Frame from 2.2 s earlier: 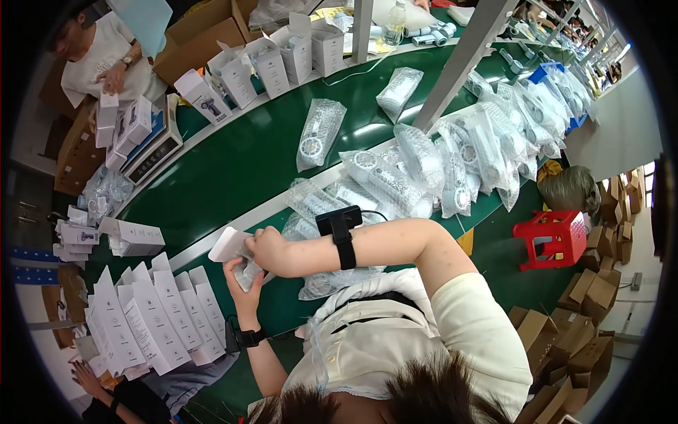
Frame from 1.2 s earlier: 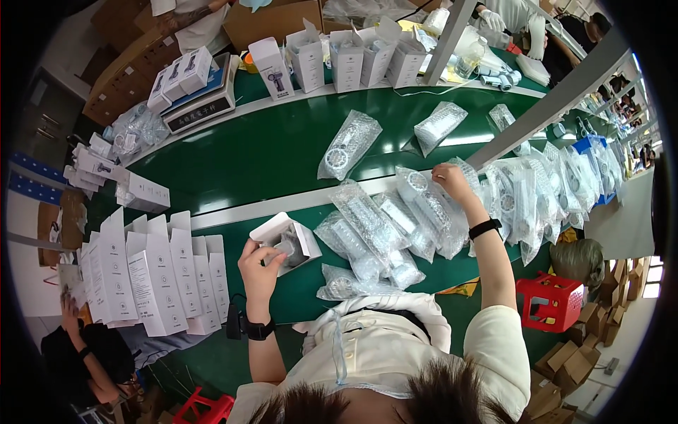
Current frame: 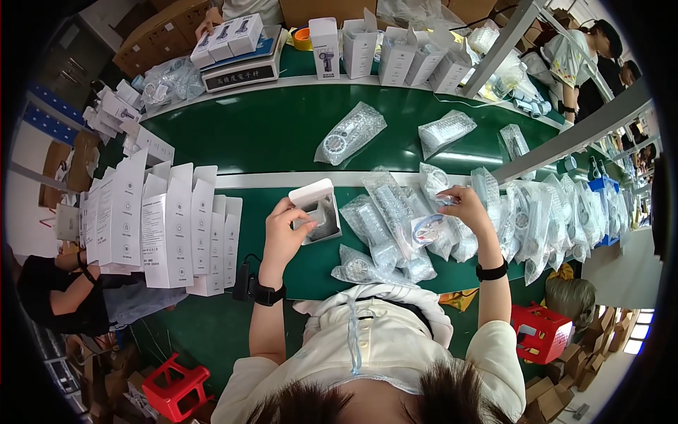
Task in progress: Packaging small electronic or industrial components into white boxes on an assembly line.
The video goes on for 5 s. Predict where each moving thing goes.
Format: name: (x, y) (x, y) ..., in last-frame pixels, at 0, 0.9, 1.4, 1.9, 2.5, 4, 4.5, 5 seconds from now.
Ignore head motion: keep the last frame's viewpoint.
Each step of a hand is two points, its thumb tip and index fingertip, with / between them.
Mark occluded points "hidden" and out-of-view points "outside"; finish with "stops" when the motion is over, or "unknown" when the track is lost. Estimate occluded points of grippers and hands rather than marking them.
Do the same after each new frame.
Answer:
white carton: (317, 212) (281, 195) (235, 88) (168, 134) stops
white carton: (167, 233) (167, 233) (167, 233) (167, 233) (165, 234) (289, 208) (291, 223) (290, 230)
bubble-wrapped handheld fan: (316, 219) (293, 211) (233, 104) (218, 109) hidden hidden hidden hidden
bubble-wrapped handheld fan: (350, 134) (350, 134) (350, 134) (295, 125) (340, 184) stops
bubble-wrapped handheld fan: (446, 132) (446, 132) (413, 132) (407, 134) (450, 210) (317, 195) (295, 227) (291, 236)
small clear accessory packet: (429, 228) (301, 217) hidden hidden hidden hidden hidden hidden
left hand: (313, 225)/(306, 219) (277, 199)/(272, 200) (220, 106)/(214, 110) (291, 145)/(283, 122) (196, 206)/(160, 189) (321, 240)/(282, 226) (307, 247)/(268, 233) (288, 238)/(280, 233)
right hand: (443, 208)/(443, 200) (341, 223)/(334, 207) (415, 128)/(425, 114) (413, 126)/(417, 117) (467, 184)/(457, 169) (323, 190)/(358, 169) (410, 238)/(415, 213) (429, 233)/(431, 224)

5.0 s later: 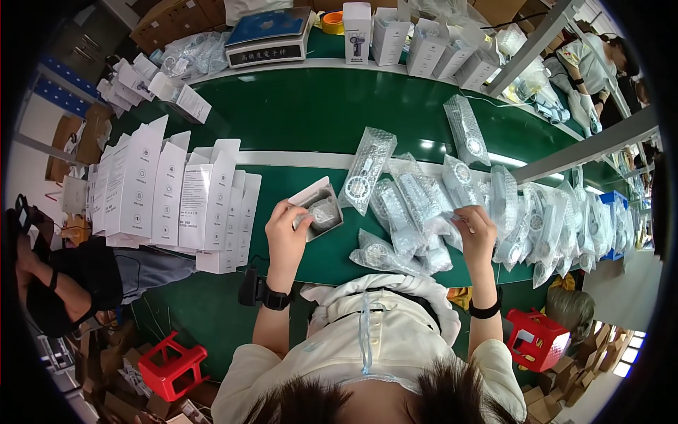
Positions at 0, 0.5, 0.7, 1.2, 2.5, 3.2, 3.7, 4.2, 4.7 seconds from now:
white carton: (317, 209) (311, 202) (312, 206) (334, 96) (316, 78) stops
white carton: (207, 201) (207, 201) (207, 201) (278, 201) (335, 190) (318, 212) (322, 211) (323, 210) (323, 217)
bubble-wrapped handheld fan: (322, 213) (312, 210) (308, 209) (331, 74) (318, 64) (318, 64) (318, 64) hidden hidden
bubble-wrapped handheld fan: (466, 130) (466, 130) (466, 130) (466, 130) (381, 145) (323, 214) (327, 213) (324, 228) (320, 226)
small clear accessory packet: (442, 224) (318, 204) (321, 211) hidden hidden hidden hidden hidden hidden
small clear accessory packet: hidden hidden hidden hidden hidden hidden (489, 189) (345, 214) (334, 220)
left hand: (311, 219)/(303, 213) (304, 209)/(298, 205) (257, 203)/(234, 187) (286, 230)/(269, 196) (354, 212)/(319, 190) (328, 239)/(294, 222) (326, 236)/(296, 213) (312, 221)/(308, 219) (312, 223)/(306, 221)
right hand: (452, 225)/(456, 215) (321, 242)/(312, 226) (328, 239)/(314, 203) (332, 126)/(363, 59) (384, 158)/(399, 143) (474, 171)/(472, 163) (489, 173)/(489, 172) (370, 179)/(373, 176) (345, 245)/(336, 223)

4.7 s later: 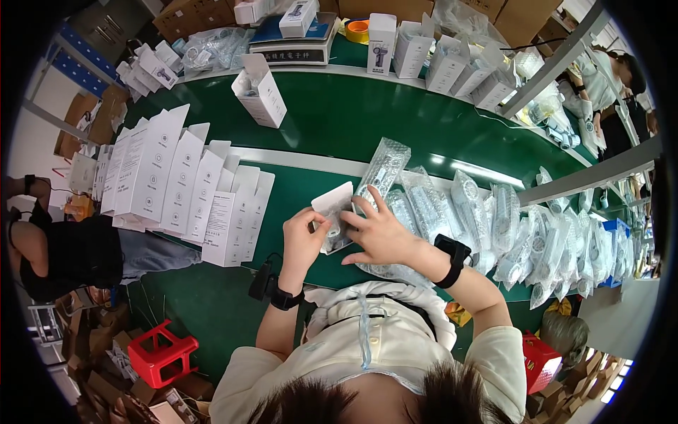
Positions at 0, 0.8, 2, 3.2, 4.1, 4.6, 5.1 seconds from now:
white carton: (337, 219) (403, 87) (379, 76) (379, 76) (379, 76) hidden hidden
white carton: (227, 223) (324, 209) (353, 186) (354, 199) (338, 194) (333, 192) (372, 92)
white carton: hidden (244, 220) (244, 220) (244, 220) (244, 220) (244, 220) (277, 211)
bubble-wrapped handheld fan: (381, 174) (381, 174) (405, 158) (344, 208) (336, 204) (347, 158) (361, 107)
bubble-wrapped handheld fan: (335, 228) (399, 72) (379, 66) (379, 66) hidden hidden hidden
small clear accessory packet: hidden hidden hidden hidden (389, 200) (341, 205) (364, 132)
left hand: (322, 226)/(317, 222) (329, 230)/(329, 200) (353, 208)/(338, 183) (351, 230)/(325, 213) (327, 207)/(319, 204) (317, 201)/(303, 187) (290, 231)/(277, 195)
right hand: (353, 250)/(346, 228) (406, 83)/(421, 68) (429, 157)/(444, 143) (465, 187)/(461, 175) (410, 193)/(417, 184) (353, 231)/(340, 206) (361, 145)/(392, 87)

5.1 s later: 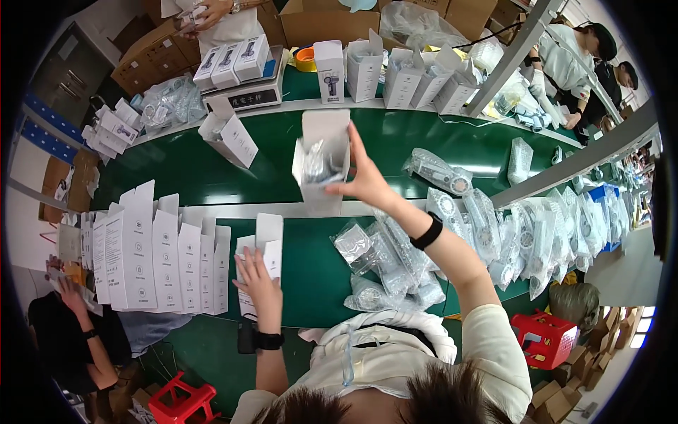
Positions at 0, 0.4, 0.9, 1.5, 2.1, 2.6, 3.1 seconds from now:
white carton: (323, 166) (306, 151) stops
white carton: (262, 265) (302, 266) (296, 225) (333, 245) (331, 253) (324, 230) (302, 241)
bubble-wrapped handheld fan: (319, 164) (326, 121) (326, 121) (326, 121) hidden hidden hidden
bubble-wrapped handheld fan: (440, 172) (440, 172) (411, 173) (392, 235) (396, 255) (434, 249) (316, 246)
small clear accessory packet: (331, 173) (343, 143) hidden hidden hidden hidden hidden
left hand: (278, 280)/(258, 249) (311, 269)/(279, 240) (308, 250)/(274, 224) (347, 259)/(315, 232) (342, 255)/(298, 243) (348, 254)/(310, 246) (315, 262)/(278, 254)
right hand: (329, 192)/(351, 124) (384, 156)/(391, 110) (413, 184)/(405, 152) (401, 179)/(418, 164) (346, 230)/(368, 187) (346, 209)/(380, 187) (387, 239)/(387, 221)

